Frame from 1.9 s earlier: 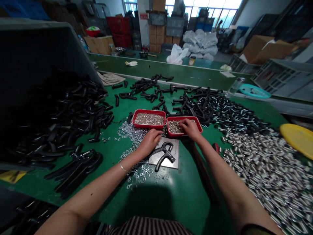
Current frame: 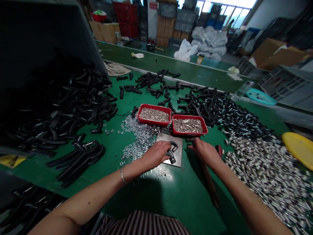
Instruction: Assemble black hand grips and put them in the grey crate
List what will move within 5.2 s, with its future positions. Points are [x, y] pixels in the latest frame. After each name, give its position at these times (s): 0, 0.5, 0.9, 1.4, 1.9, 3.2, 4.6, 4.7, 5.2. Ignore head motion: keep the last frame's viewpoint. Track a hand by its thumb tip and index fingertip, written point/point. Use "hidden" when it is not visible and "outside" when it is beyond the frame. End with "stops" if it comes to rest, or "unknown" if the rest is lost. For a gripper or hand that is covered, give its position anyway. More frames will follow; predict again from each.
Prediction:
wooden-handled claw hammer: [205, 171] [199, 157] [199, 158] [198, 177] stops
red-handled screwdriver: [220, 151] [220, 151] [220, 151] [220, 151] [220, 149] [179, 139] [189, 125] [194, 129] hidden
left hand: [171, 157]/[173, 149] [172, 157]/[174, 150] [169, 156]/[168, 136] [170, 145]/[168, 134] [169, 153]/[168, 143] [168, 153]/[166, 144] [168, 152]/[166, 144] [168, 153]/[166, 144] [147, 113]/[148, 114]
right hand: [189, 149]/[192, 146] [198, 162]/[196, 156] [197, 165]/[194, 157] [207, 159]/[204, 160] [219, 150]/[223, 151] [174, 140]/[179, 139] [187, 129]/[182, 130] [194, 133]/[191, 134] [179, 128]/[179, 129]

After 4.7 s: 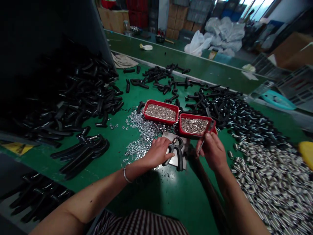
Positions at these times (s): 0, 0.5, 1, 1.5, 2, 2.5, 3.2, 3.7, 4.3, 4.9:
wooden-handled claw hammer: [208, 186] [208, 186] [208, 186] [208, 186] [211, 190] [215, 193] [216, 173] [200, 165] [204, 166] [202, 166]
red-handled screwdriver: [207, 132] hidden hidden hidden [208, 155] stops
left hand: [174, 154]/[173, 144] [155, 109]/[155, 110] [154, 108]/[155, 109] [164, 128]/[163, 129] [176, 146]/[174, 145] [176, 147]/[175, 148] [155, 109]/[155, 110] [156, 107]/[156, 108] [178, 134]/[178, 135] [177, 134]/[177, 136]
right hand: [207, 137]/[202, 137] [189, 128]/[188, 130] [166, 116]/[166, 115] [182, 137]/[183, 139] [178, 147]/[177, 148] [189, 153]/[184, 148] [213, 178]/[208, 175] [199, 167]/[199, 174] [204, 162]/[196, 166] [202, 163]/[194, 166]

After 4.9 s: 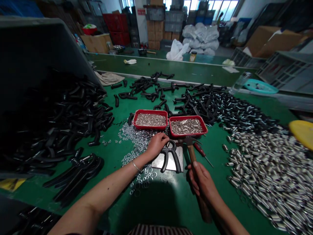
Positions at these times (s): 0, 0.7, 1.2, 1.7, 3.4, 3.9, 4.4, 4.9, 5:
black hand grip: [171, 154] [170, 156] [170, 155] [170, 155] [60, 174] [65, 172] [69, 170] [74, 169] [74, 169]
wooden-handled claw hammer: [195, 166] [201, 166] [198, 168] [198, 164] hidden [209, 196] stops
steel coil spring: hidden hidden hidden hidden hidden hidden [229, 150] [184, 158] [182, 157]
left hand: [168, 139]/[168, 140] [168, 141]/[168, 142] [167, 140]/[168, 142] [167, 143]/[169, 141] [48, 176]/[55, 168] [113, 140]/[114, 142] [127, 135]/[124, 136] [183, 157]/[181, 154] [181, 157]/[179, 154]
right hand: [195, 163]/[189, 167] [198, 163]/[194, 168] [196, 164]/[192, 169] [196, 161]/[197, 169] unknown

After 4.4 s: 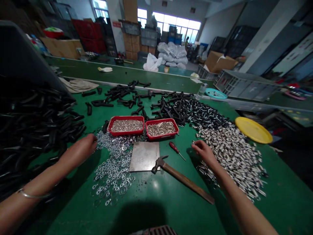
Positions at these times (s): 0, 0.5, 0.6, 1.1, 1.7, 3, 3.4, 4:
black hand grip: [22, 191] [29, 186] stops
steel coil spring: [194, 144] [157, 155] [155, 155] [152, 157] [147, 159] [156, 151] [160, 157] [147, 160]
black plastic grip handle with socket: hidden hidden hidden hidden hidden [142, 154] [144, 160] [141, 174]
left hand: [100, 143]/[96, 144] [155, 154]/[154, 152] [154, 154]/[153, 153] [151, 158]/[152, 156] [144, 165]/[149, 163] [144, 156]/[144, 146] [148, 159]/[145, 152] [147, 164]/[151, 164]
right hand: [191, 146]/[191, 146] [160, 150]/[161, 150] [157, 150]/[160, 153] [152, 154]/[155, 156] [150, 154]/[154, 158] [153, 151]/[156, 148] [156, 155]/[159, 153] [147, 153]/[146, 153]

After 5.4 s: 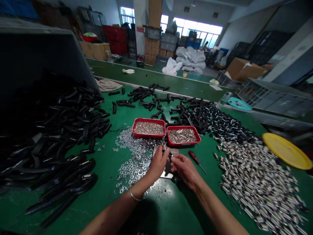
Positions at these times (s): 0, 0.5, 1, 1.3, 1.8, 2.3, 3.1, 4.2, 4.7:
wooden-handled claw hammer: [208, 197] [208, 197] [208, 197] [208, 197] hidden hidden hidden [194, 188] [195, 191]
steel coil spring: [164, 148] [166, 145] [165, 148] [165, 148] [166, 151] [168, 152] [169, 154] hidden [177, 158]
black plastic grip handle with socket: [168, 161] [168, 159] [168, 163] [167, 163] [170, 169] [171, 163] [170, 169] [164, 166] [166, 160]
black-knobbed adjusting screw: hidden hidden hidden [195, 147] [178, 163] [176, 163] [172, 164] [171, 168] [172, 167]
left hand: [169, 149]/[168, 151] [173, 147]/[172, 148] [170, 148]/[169, 152] [170, 148]/[170, 151] [173, 152]/[173, 156] [173, 154]/[171, 157] [173, 156]/[174, 155] [182, 156]/[179, 151] [174, 135]/[175, 138]
right hand: [172, 157]/[172, 158] [179, 161]/[174, 151] [213, 134]/[209, 133] [204, 146]/[201, 142] [180, 166]/[180, 163] [176, 164]/[176, 170] [177, 164]/[172, 177] [194, 189]/[192, 183] [198, 189]/[197, 187]

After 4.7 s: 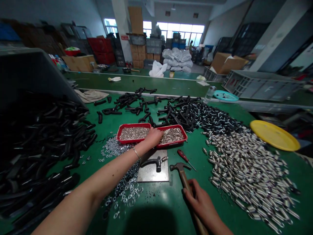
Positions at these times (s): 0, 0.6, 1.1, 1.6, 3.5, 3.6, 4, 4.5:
wooden-handled claw hammer: [188, 191] [189, 190] [194, 188] [190, 175] [195, 174] stops
steel coil spring: [165, 159] [165, 159] [165, 159] [164, 159] hidden [160, 166] [166, 165] [165, 164]
black plastic grip handle with socket: [153, 163] [153, 163] [156, 164] [157, 167] hidden [156, 175] [160, 178] [164, 188]
curved black plastic grip handle: hidden hidden hidden hidden hidden hidden [147, 123] [146, 177]
left hand: [160, 137]/[161, 139] [149, 151]/[151, 152] [156, 156]/[157, 157] [162, 162]/[161, 156] [151, 114]/[149, 113] [149, 113]/[148, 111] [145, 125]/[149, 122] [151, 162]/[155, 167]
right hand: [184, 188]/[185, 186] [183, 187]/[185, 185] [187, 183]/[187, 191] [182, 176]/[183, 180] unknown

